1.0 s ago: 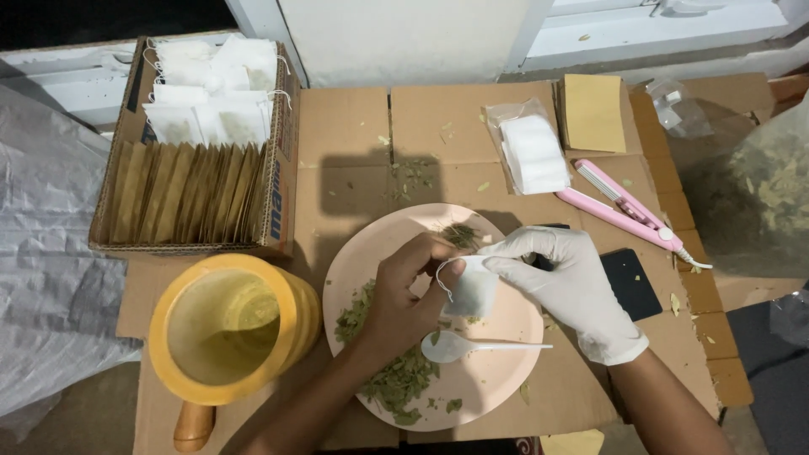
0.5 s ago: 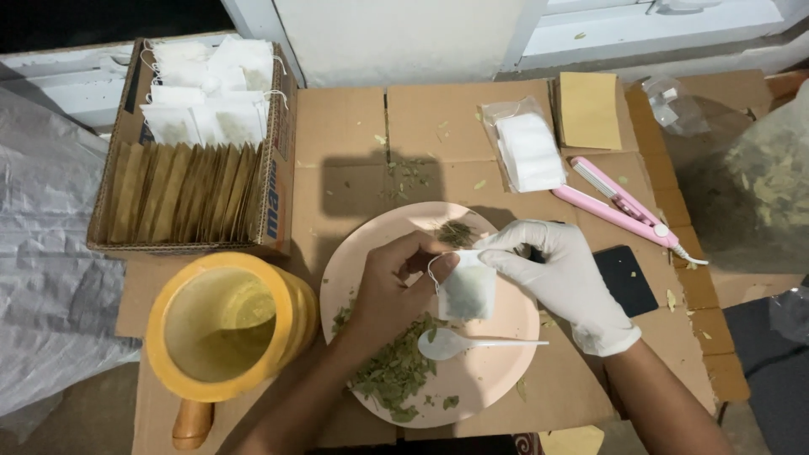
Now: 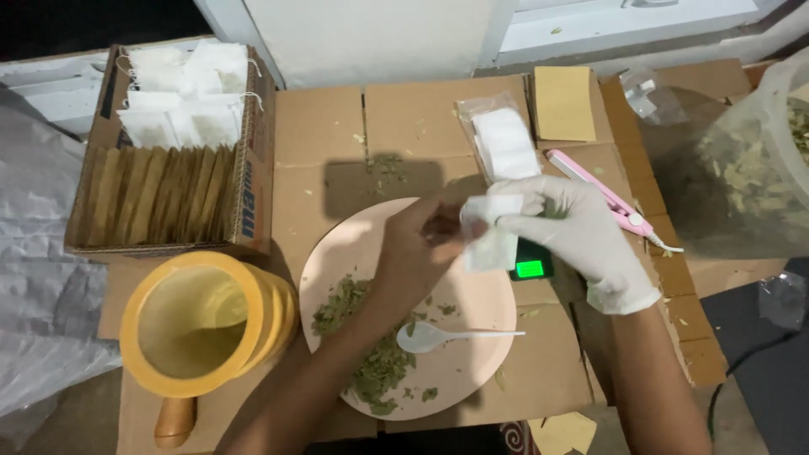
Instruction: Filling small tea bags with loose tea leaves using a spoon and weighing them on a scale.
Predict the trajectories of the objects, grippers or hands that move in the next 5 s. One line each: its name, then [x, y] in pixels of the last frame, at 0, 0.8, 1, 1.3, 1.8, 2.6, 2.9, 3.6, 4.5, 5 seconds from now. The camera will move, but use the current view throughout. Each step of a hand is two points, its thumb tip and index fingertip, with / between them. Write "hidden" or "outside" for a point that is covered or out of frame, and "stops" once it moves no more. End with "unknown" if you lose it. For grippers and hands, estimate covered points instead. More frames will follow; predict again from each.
filled white tea bag with string: [490, 235] [564, 230] [561, 225] [552, 226] [549, 224] [549, 224] [549, 224] [549, 224] [549, 224] [526, 201]
left hand: [489, 231]/[473, 215] [520, 209]/[521, 202] [514, 204]/[514, 200] [506, 203]/[507, 202] [506, 201]/[497, 206] [555, 141]/[565, 124] [523, 132]/[529, 121] [526, 179]/[519, 167] [502, 201]/[490, 213] [510, 199]/[516, 193]
right hand: [492, 228]/[494, 192] [548, 212]/[537, 191] [545, 211]/[535, 192] [540, 207]/[532, 191] [540, 202]/[532, 188] [568, 155]/[572, 159] [565, 156]/[568, 157] [543, 184]/[542, 172] [533, 199]/[531, 187] [525, 229]/[516, 196]

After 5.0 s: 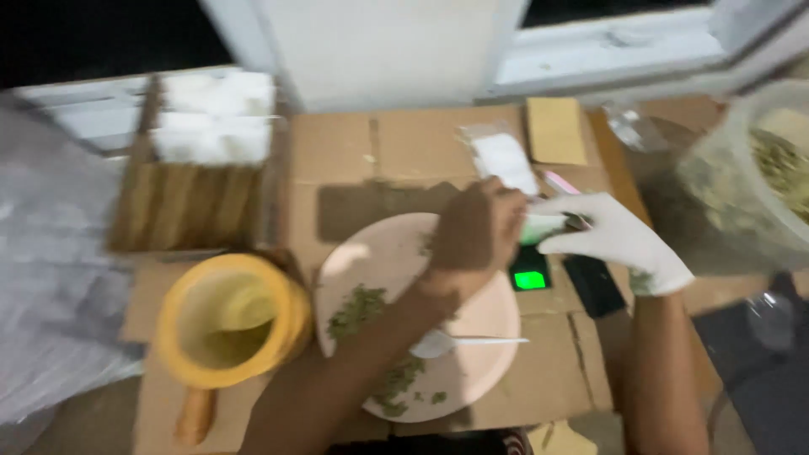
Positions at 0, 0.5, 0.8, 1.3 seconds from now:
filled white tea bag with string: [536, 224] [302, 174] [125, 76] [141, 104]
left hand: [518, 220]/[523, 215] [350, 154]/[363, 155] [190, 66]/[172, 76] [172, 119]/[173, 105]
right hand: [532, 249]/[523, 217] [375, 160]/[374, 141] [216, 87]/[218, 76] [209, 122]/[221, 112]

